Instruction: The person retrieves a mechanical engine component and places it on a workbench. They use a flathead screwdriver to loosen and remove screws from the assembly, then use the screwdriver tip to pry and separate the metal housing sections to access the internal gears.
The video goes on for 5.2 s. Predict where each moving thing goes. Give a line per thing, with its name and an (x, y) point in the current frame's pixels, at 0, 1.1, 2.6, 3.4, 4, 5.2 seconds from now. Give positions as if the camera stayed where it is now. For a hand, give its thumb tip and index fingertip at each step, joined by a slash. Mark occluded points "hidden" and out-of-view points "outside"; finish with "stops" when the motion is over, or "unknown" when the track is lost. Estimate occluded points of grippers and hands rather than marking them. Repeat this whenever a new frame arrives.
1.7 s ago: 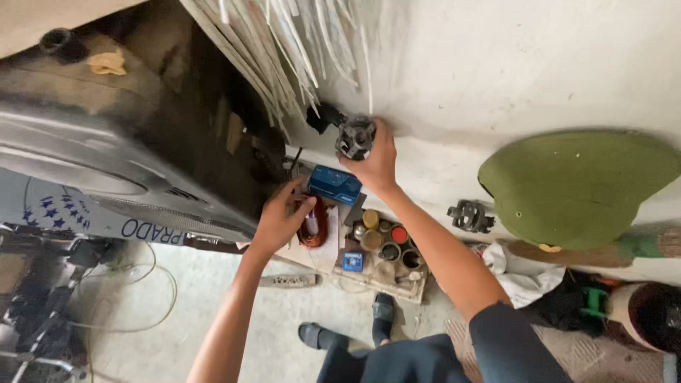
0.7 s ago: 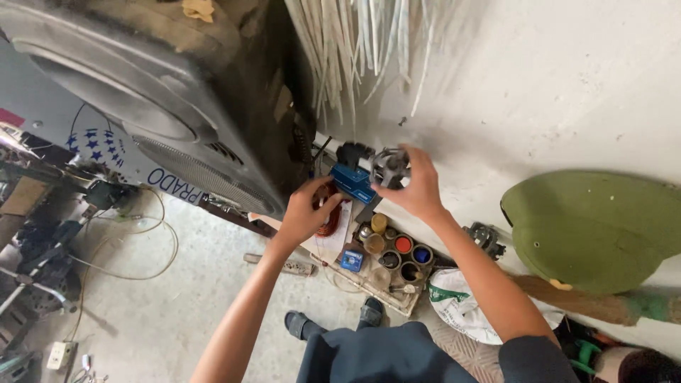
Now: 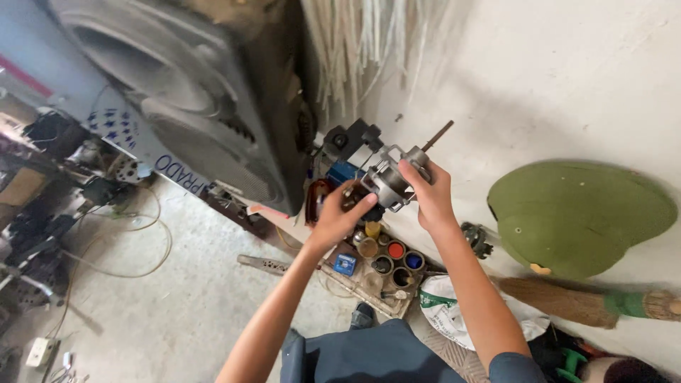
metal fan motor with shaft and black gearbox: (389, 178) (9, 326) outside outside outside outside
left hand: (373, 199)/(366, 186) (39, 337)/(39, 341) outside outside outside outside
right hand: (405, 165)/(402, 164) (74, 324)/(78, 295) outside outside outside outside

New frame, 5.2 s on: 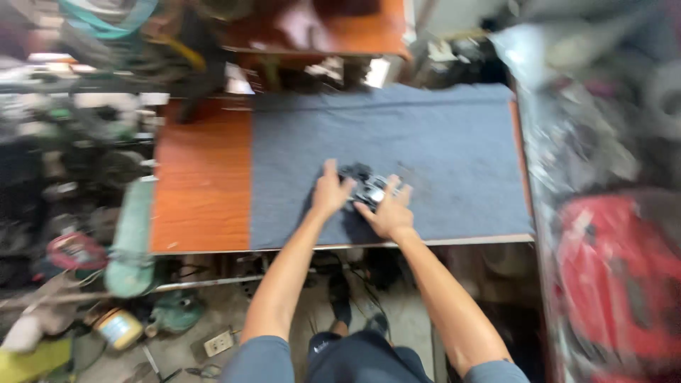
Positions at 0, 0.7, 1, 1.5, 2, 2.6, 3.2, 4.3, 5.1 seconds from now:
metal fan motor with shaft and black gearbox: (369, 189) (339, 322) (339, 322) (339, 322) (339, 322) hidden hidden hidden hidden
left hand: (350, 179)/(331, 161) (183, 382)/(156, 362) outside outside outside outside outside outside outside
right hand: (355, 204)/(395, 174) (363, 254)/(384, 211) (268, 361)/(277, 302) outside outside outside outside outside outside

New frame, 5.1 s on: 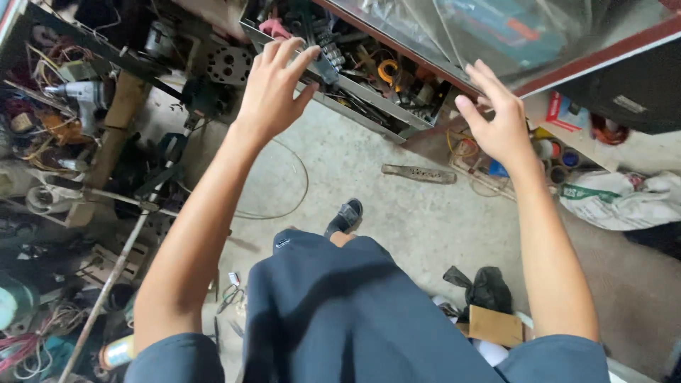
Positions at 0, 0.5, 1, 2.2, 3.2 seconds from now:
left hand: (314, 86)/(317, 48) (327, 95)/(333, 66) (336, 102)/(342, 78) (344, 114)/(349, 101) (320, 85)/(322, 72)
right hand: (459, 100)/(470, 68) (421, 118)/(428, 96) (396, 126)/(403, 111) (352, 131)/(357, 120) (360, 120)/(364, 111)

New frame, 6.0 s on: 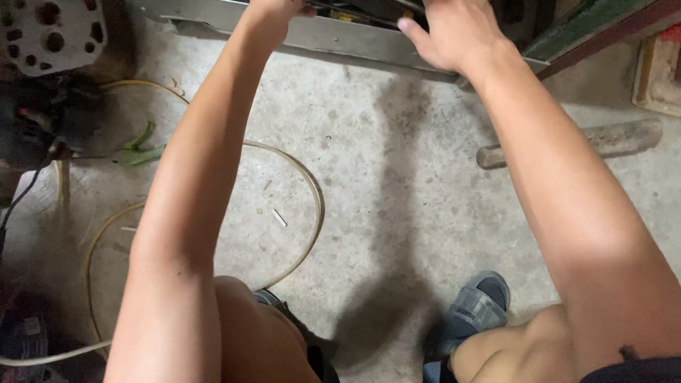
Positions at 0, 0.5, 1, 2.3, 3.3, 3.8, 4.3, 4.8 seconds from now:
flathead screwdriver with brown handle: hidden (340, 27) (306, 12) (410, 88) (435, 71) (438, 73) (374, 71) (393, 5)

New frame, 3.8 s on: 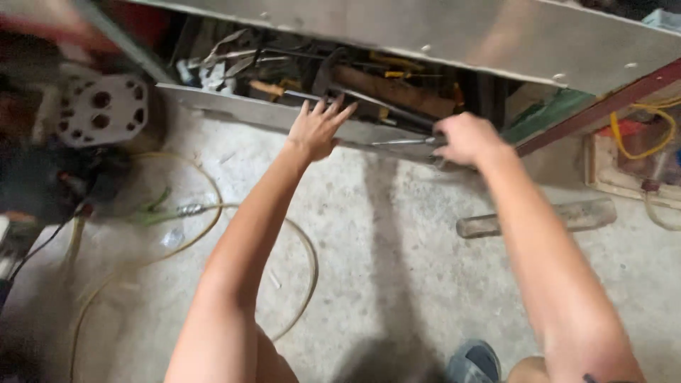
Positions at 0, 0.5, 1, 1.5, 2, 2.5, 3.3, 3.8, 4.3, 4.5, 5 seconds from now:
flathead screwdriver with brown handle: (432, 140) (390, 124) (417, 74) outside outside outside outside outside outside hidden hidden
left hand: (340, 137)/(354, 96) (348, 120)/(351, 103) (303, 7)/outside outside outside outside outside outside unknown
right hand: (437, 152)/(441, 133) (398, 146)/(389, 123) (423, 111)/(411, 72) outside outside outside outside outside outside unknown

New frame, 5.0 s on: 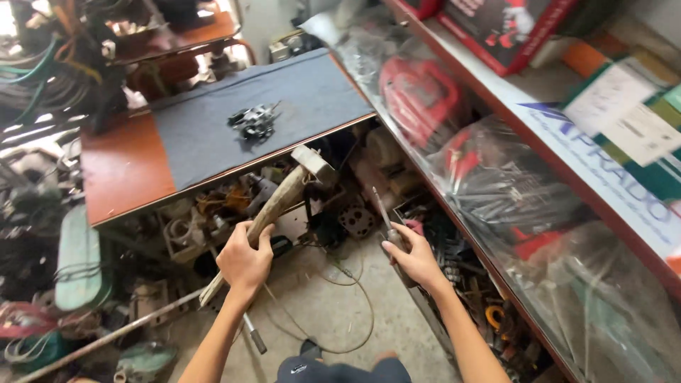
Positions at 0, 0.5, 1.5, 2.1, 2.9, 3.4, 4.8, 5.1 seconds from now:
metal fan motor with shaft and black gearbox: (255, 122) (255, 122) (255, 122) (255, 122) (253, 144) stops
flathead screwdriver with brown handle: (389, 232) (359, 230) (266, 156) (248, 140) (230, 141) (227, 154) (232, 160) (230, 159)
hammer with wooden handle: (271, 210) (259, 257) (194, 198) (199, 174) (196, 155) stops
left hand: (271, 227)/(257, 227) (266, 278)/(248, 285) (197, 207)/(184, 213) (201, 177)/(193, 180) (222, 149)/(221, 155) (214, 165)/(210, 165) (221, 170)/(219, 173) (220, 168)/(217, 169)
right hand: (386, 247)/(389, 228) (357, 243)/(352, 225) (266, 167)/(267, 152) (248, 148)/(254, 139) (256, 140)/(263, 134) (256, 142)/(261, 133) (258, 146)/(262, 141) (258, 144)/(261, 141)

